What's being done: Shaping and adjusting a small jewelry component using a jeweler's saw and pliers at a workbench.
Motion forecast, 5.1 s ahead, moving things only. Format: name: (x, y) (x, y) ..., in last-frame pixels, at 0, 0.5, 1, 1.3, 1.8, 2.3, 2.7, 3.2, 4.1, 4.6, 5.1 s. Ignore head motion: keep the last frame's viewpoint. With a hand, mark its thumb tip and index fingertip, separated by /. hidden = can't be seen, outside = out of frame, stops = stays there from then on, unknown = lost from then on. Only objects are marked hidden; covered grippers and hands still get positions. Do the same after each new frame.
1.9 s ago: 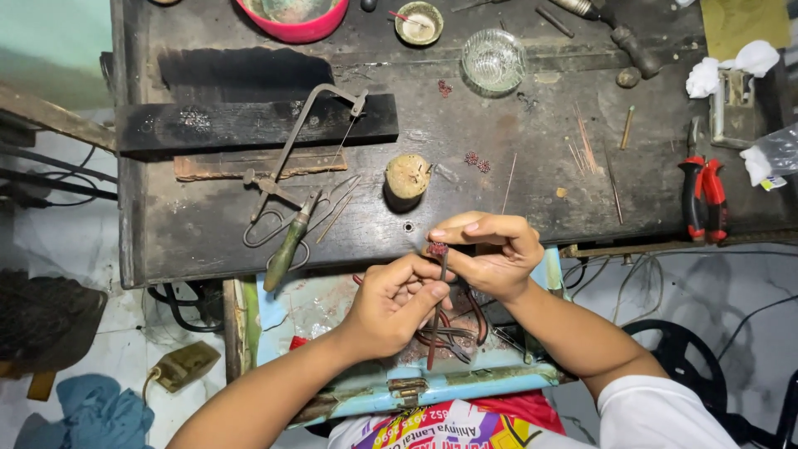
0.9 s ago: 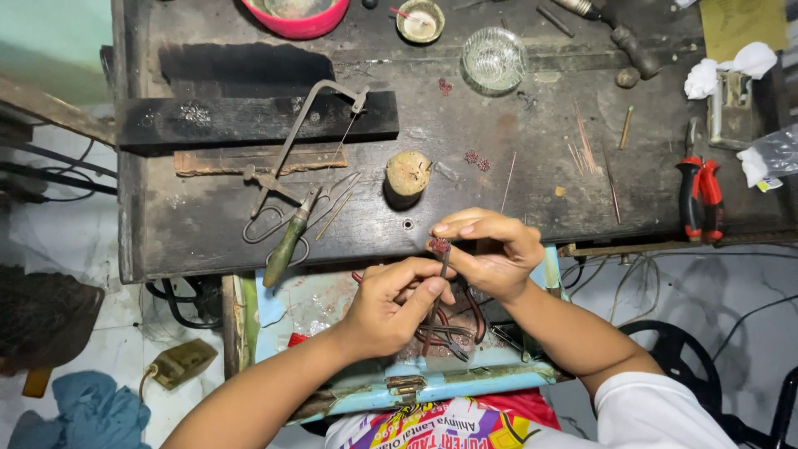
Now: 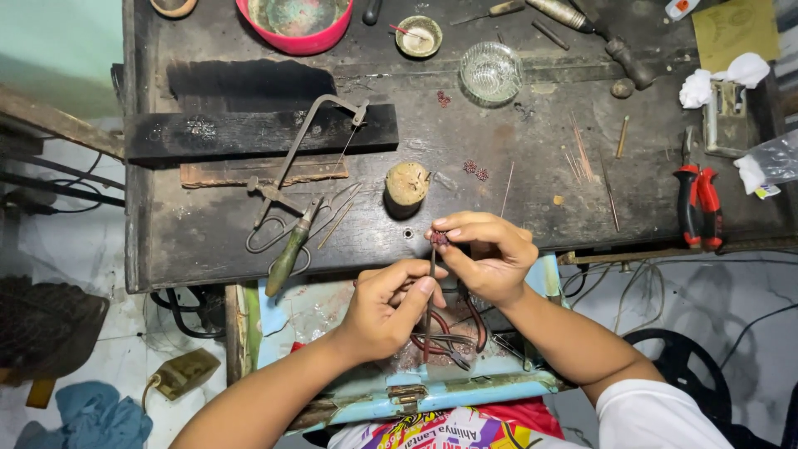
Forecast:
left hand: (428, 281)/(444, 279) (427, 281)/(441, 278) (432, 284)/(447, 285) (426, 279)/(441, 278) (420, 271)/(435, 268) (428, 271)/(426, 269) (432, 273)/(417, 270) (432, 276)/(418, 271) (433, 280)/(432, 280) (434, 279)/(437, 281) (439, 284)/(440, 284)
right hand: (436, 242)/(450, 238) (437, 242)/(456, 234) (428, 248)/(446, 246) (426, 244)/(441, 246) (430, 243)/(440, 233) (430, 241)/(438, 236) (430, 242)/(438, 237) (433, 239)/(440, 237) (427, 237)/(439, 232) (423, 245)/(437, 239) (419, 251)/(436, 246)

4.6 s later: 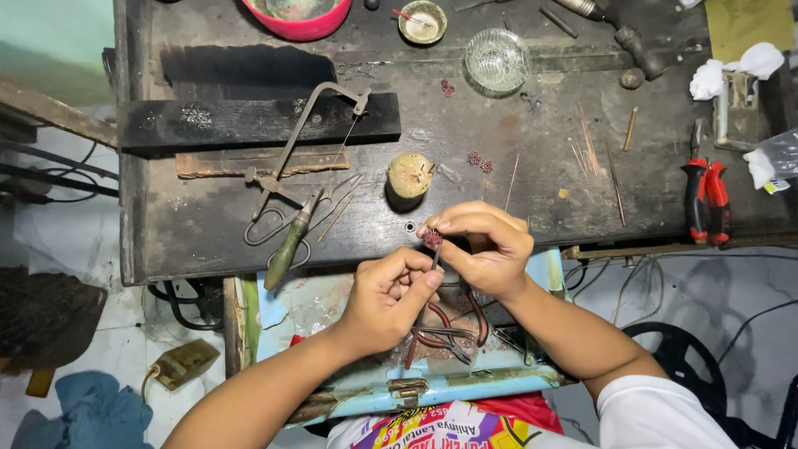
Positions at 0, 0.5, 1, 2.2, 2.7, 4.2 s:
small reddish jewelry piece: (431, 237) (433, 245) (435, 249) (445, 219) (447, 216) (430, 232)
thin needle file: (423, 304) (431, 310) (435, 312) (428, 283) (440, 268) (427, 295)
right hand: (427, 239)/(441, 233) (422, 246)/(440, 241) (424, 253)/(442, 248) (441, 218)/(453, 217) (446, 216)/(462, 207) (428, 231)/(437, 228)

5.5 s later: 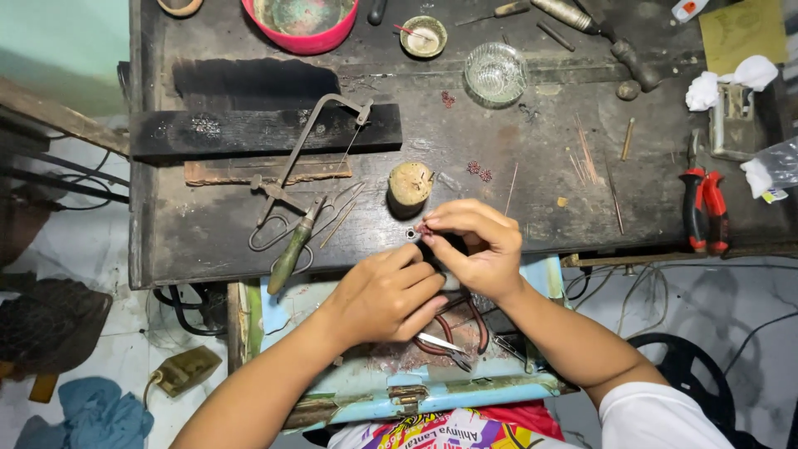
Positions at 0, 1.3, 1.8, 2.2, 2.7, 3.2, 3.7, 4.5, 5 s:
small reddish jewelry piece: (424, 229) (412, 266) (413, 269) (412, 269) (411, 271) (417, 267) (493, 175) (451, 138) (429, 161)
left hand: (446, 297)/(441, 286) (438, 306)/(451, 272) (439, 310)/(449, 277) (438, 307)/(448, 274) (443, 312)/(445, 280) (440, 312)/(439, 284) (441, 312)/(450, 274) (444, 311)/(459, 271) (442, 307)/(464, 263)
right hand: (420, 235)/(428, 224) (417, 269)/(401, 221) (422, 274)/(397, 235) (422, 277)/(393, 235) (421, 276)/(391, 237) (425, 269)/(400, 240) (483, 190)/(523, 157) (462, 138)/(456, 127) (439, 165)/(434, 149)

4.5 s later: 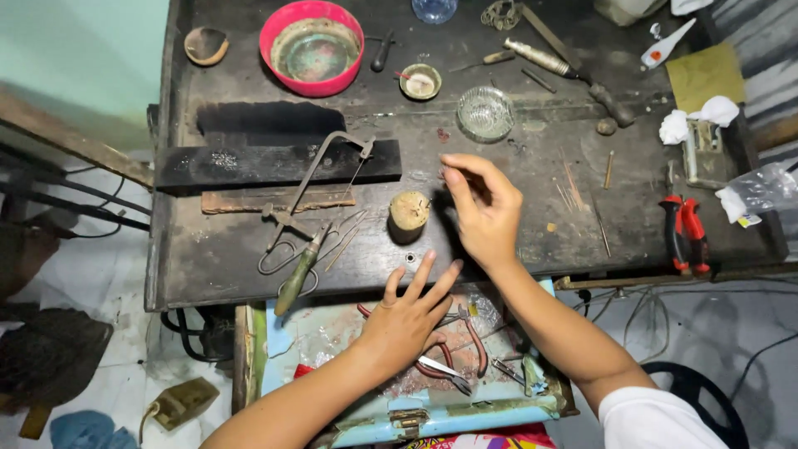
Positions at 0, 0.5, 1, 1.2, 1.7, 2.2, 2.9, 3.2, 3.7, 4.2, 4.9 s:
small reddish jewelry piece: (443, 173) (424, 194) (423, 201) (422, 199) (422, 201) (422, 198) (428, 197) stops
jeweler's saw with green handle: (302, 193) (302, 193) (302, 193) (302, 193) (302, 193) (302, 193) (302, 193) (305, 187) (289, 164) (343, 193) (349, 191)
left hand: (442, 336)/(455, 297) (440, 333)/(460, 289) (440, 332)/(459, 290) (440, 332)/(458, 291) (440, 333)/(459, 293) (439, 334)/(457, 292) (347, 254)/(316, 246) (316, 264)/(301, 266) (325, 249)/(321, 241) (367, 260)/(372, 241) (371, 255)/(373, 237)
right hand: (452, 173)/(447, 164) (433, 197)/(428, 184) (430, 202)/(428, 198) (431, 202)/(428, 199) (431, 202)/(428, 198) (431, 202)/(427, 198) (434, 203)/(438, 197) (433, 204)/(435, 202) (432, 205)/(432, 197) (430, 199)/(433, 197) (430, 198)/(432, 195)

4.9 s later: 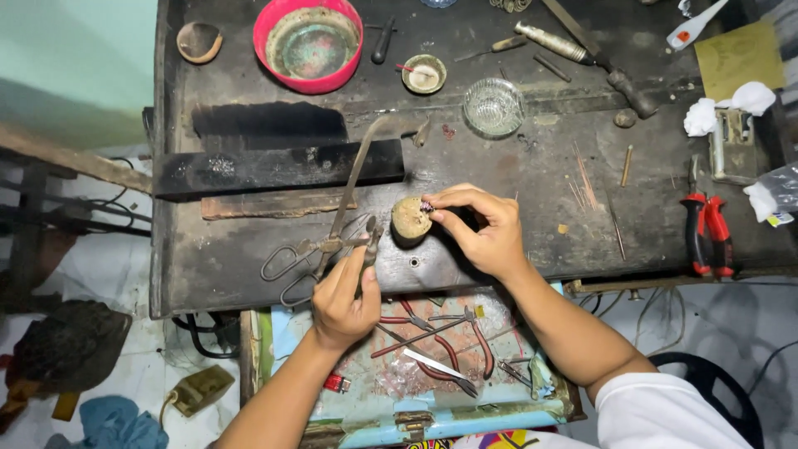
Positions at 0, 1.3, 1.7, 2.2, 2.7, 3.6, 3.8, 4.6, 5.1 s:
jeweler's saw with green handle: (347, 200) (346, 201) (350, 200) (358, 204) (357, 200) (345, 200) (351, 201) (394, 218) (445, 242)
left hand: (369, 268)/(372, 249) (366, 272)/(367, 254) (367, 273)/(367, 255) (368, 271)/(371, 254) (369, 270)/(369, 254) (362, 275)/(361, 259) (364, 271)/(364, 255) (378, 277)/(381, 259) (405, 327)/(400, 291)

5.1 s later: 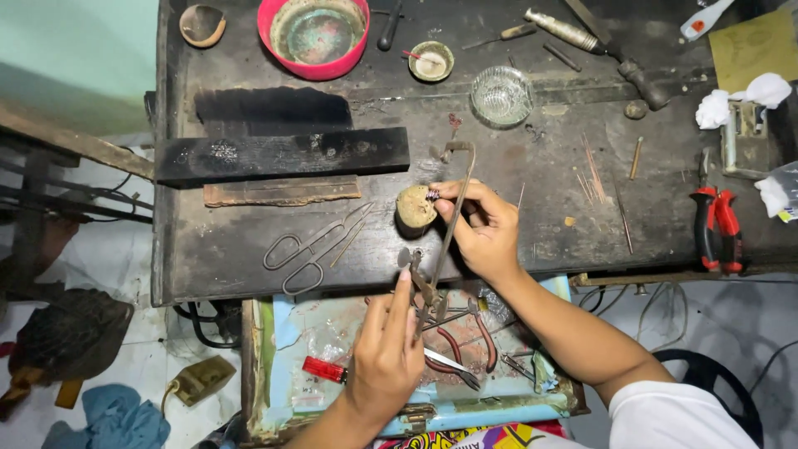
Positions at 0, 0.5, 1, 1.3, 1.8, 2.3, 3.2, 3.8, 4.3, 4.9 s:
jeweler's saw with green handle: (451, 227) (468, 219) (473, 209) (469, 207) (471, 211) (480, 203) (482, 198) (476, 213) (476, 216) (479, 220)
left hand: (409, 312)/(405, 275) (414, 297)/(408, 269) (418, 289)/(412, 254) (413, 286)/(411, 251) (409, 290)/(414, 252) (414, 287)/(419, 246) (412, 277)/(422, 241) (422, 282)/(411, 268) (408, 291)/(412, 299) (412, 300)/(415, 291)

